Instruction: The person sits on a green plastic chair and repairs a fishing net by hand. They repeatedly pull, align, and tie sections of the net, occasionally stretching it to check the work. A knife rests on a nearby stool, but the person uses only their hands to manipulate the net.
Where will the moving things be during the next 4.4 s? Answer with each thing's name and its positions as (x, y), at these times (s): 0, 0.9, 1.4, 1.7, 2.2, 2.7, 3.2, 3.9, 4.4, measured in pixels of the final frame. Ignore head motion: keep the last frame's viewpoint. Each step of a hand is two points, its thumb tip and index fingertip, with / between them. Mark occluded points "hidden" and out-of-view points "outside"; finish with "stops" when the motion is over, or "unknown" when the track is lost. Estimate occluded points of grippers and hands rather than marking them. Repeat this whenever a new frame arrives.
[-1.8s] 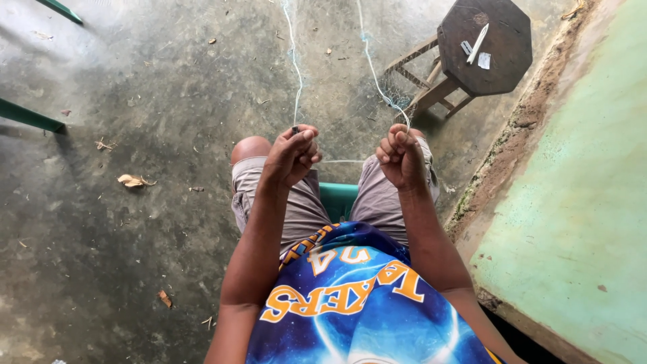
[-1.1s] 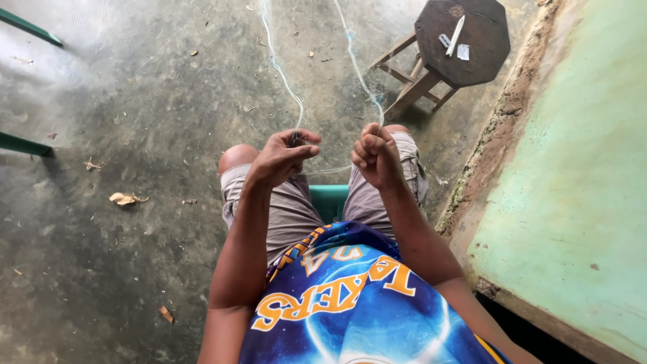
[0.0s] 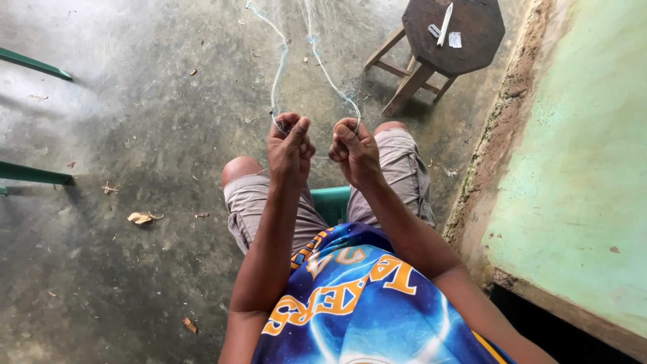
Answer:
translucent fishing net with pale blue weighted cord: (307, 73) (305, 90) (305, 97) (297, 99) (300, 99) (307, 81) (308, 91) (331, 88) (328, 88)
left hand: (306, 120)/(296, 118) (272, 138)/(274, 131) (266, 149)/(271, 140) (256, 154)/(262, 141) (258, 158)/(261, 143) (308, 152)/(321, 139) (211, 210)/(234, 210) (256, 162)/(263, 147) (268, 180)/(271, 154)
right hand: (339, 128)/(337, 126) (371, 118)/(363, 112) (370, 124)/(365, 118) (374, 127)/(368, 123) (375, 131)/(372, 125) (324, 160)/(317, 156) (412, 60)/(403, 62) (443, 116)/(440, 112) (433, 119)/(429, 116)

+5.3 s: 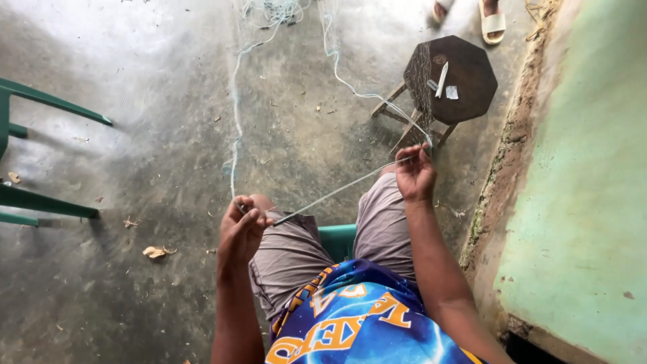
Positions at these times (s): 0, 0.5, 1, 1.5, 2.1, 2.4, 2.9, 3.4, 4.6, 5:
translucent fishing net with pale blue weighted cord: (308, 111) (305, 116) (298, 116) (294, 114) (295, 111) (317, 114) (313, 116) (314, 125) (294, 117) (300, 115)
left hand: (257, 213)/(249, 201) (128, 249)/(124, 248) (130, 214)/(127, 214) (128, 216)/(125, 216) (147, 212)/(146, 211) (148, 206)/(146, 206) (135, 199)/(133, 201) (133, 195)/(129, 196) (152, 200)/(150, 200) (153, 200)/(149, 201)
right hand: (423, 150)/(427, 143) (500, 101)/(496, 105) (454, 148)/(454, 153) (452, 148)/(452, 152) (474, 143)/(470, 145) (474, 148)/(471, 150) (477, 156)/(474, 159) (484, 158)/(480, 158) (490, 143)/(486, 147) (482, 149)/(477, 151)

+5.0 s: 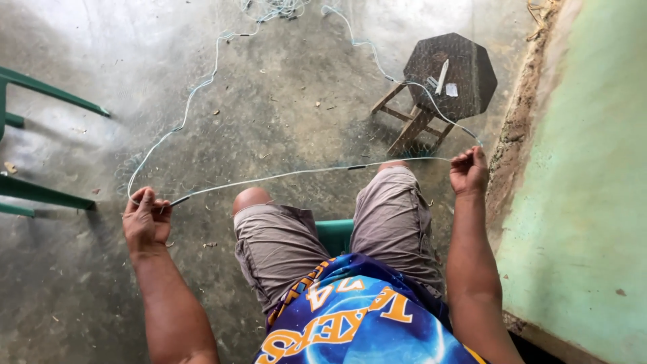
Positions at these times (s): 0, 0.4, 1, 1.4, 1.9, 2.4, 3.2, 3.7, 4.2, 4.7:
translucent fishing net with pale blue weighted cord: (298, 106) (310, 86) (322, 83) (339, 106) (333, 121) (329, 125) (329, 133) (319, 116) (302, 92) (293, 40)
left hand: (149, 189)/(145, 190) (149, 172)/(146, 175) (312, 123)/(322, 117) (266, 165)/(273, 157) (269, 173)/(272, 172) (288, 178)/(286, 177) (293, 181)/(291, 181) (276, 154)/(277, 158) (237, 114)/(262, 104) (227, 111)/(229, 110)
right hand: (479, 145)/(475, 147) (464, 164)/(459, 164) (428, 190)/(422, 190) (435, 160)/(431, 159) (423, 155)/(418, 154) (378, 169)/(373, 157) (396, 155)/(390, 159) (383, 161)/(388, 168) (406, 139)/(410, 146) (379, 122)/(383, 129)

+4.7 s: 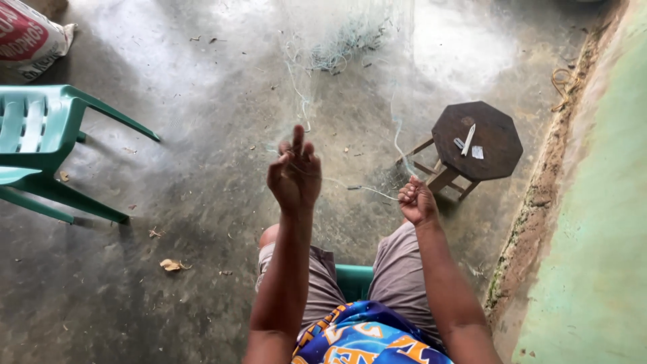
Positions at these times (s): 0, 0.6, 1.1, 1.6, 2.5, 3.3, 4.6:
translucent fishing net with pale blue weighted cord: (346, 101) (324, 67) (312, 70) (324, 75) (321, 59) (331, 55) (352, 9)
left hand: (287, 157)/(289, 156) (301, 157)/(297, 161) (296, 154)/(294, 156) (295, 150)/(292, 154) (301, 159)/(296, 156) (296, 158)/(292, 158) (307, 68)/(316, 65)
right hand: (411, 176)/(414, 183) (338, 133)/(335, 123) (316, 132)/(319, 133) (378, 127)/(362, 140) outside (374, 0)/(373, 3) (358, 10)/(359, 6)

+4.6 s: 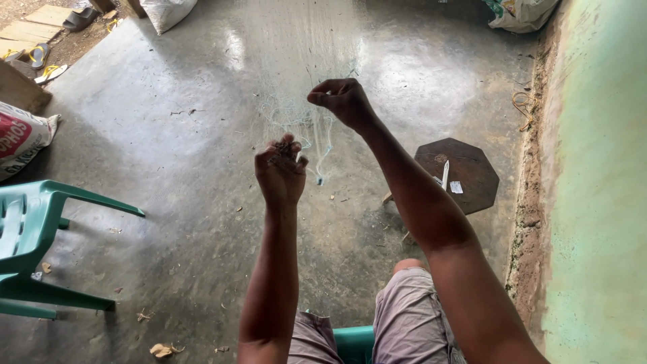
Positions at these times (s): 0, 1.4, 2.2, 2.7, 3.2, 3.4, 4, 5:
translucent fishing net with pale blue weighted cord: (301, 96) (295, 95) (287, 105) (281, 109) (284, 106) (282, 111) (275, 117) (281, 126)
left hand: (269, 149)/(276, 147) (264, 161)/(267, 159) (266, 163)/(268, 163) (264, 166)/(265, 166) (268, 162)/(269, 162) (267, 159)/(269, 159) (260, 170)/(262, 169) (246, 203)/(249, 194)
right hand: (307, 98)/(307, 93) (330, 56)/(326, 68) (309, 90)/(299, 79) (295, 95)/(286, 97) (295, 61)/(300, 77) (313, 55)/(309, 70) (311, 102)/(299, 88) (417, 104)/(425, 98)

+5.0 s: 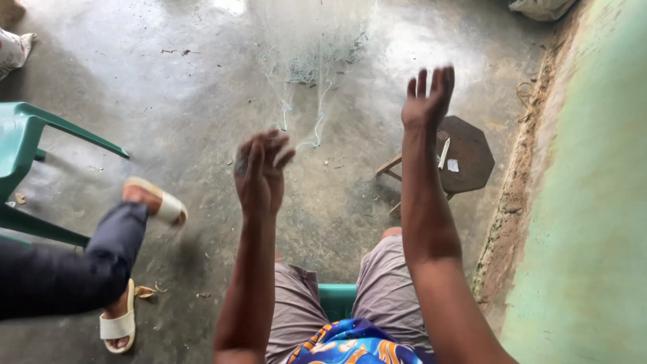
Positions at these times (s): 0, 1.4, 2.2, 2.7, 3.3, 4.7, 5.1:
translucent fishing net with pale blue weighted cord: (305, 66) (319, 177) (334, 186) (340, 178) (375, 197) (338, 180) (328, 177)
left hand: (257, 146)/(262, 137) (151, 249)/(157, 240) (169, 239)/(171, 238) (203, 222)/(197, 225) (343, 201)/(358, 200) (253, 225)/(247, 222) (253, 238)/(248, 237)
right hand: (443, 68)/(450, 64) (459, 215)/(448, 213) (466, 232)/(456, 230) (441, 252)/(427, 242) (418, 257)/(408, 261) (413, 222)/(408, 219) (415, 210)/(409, 209)

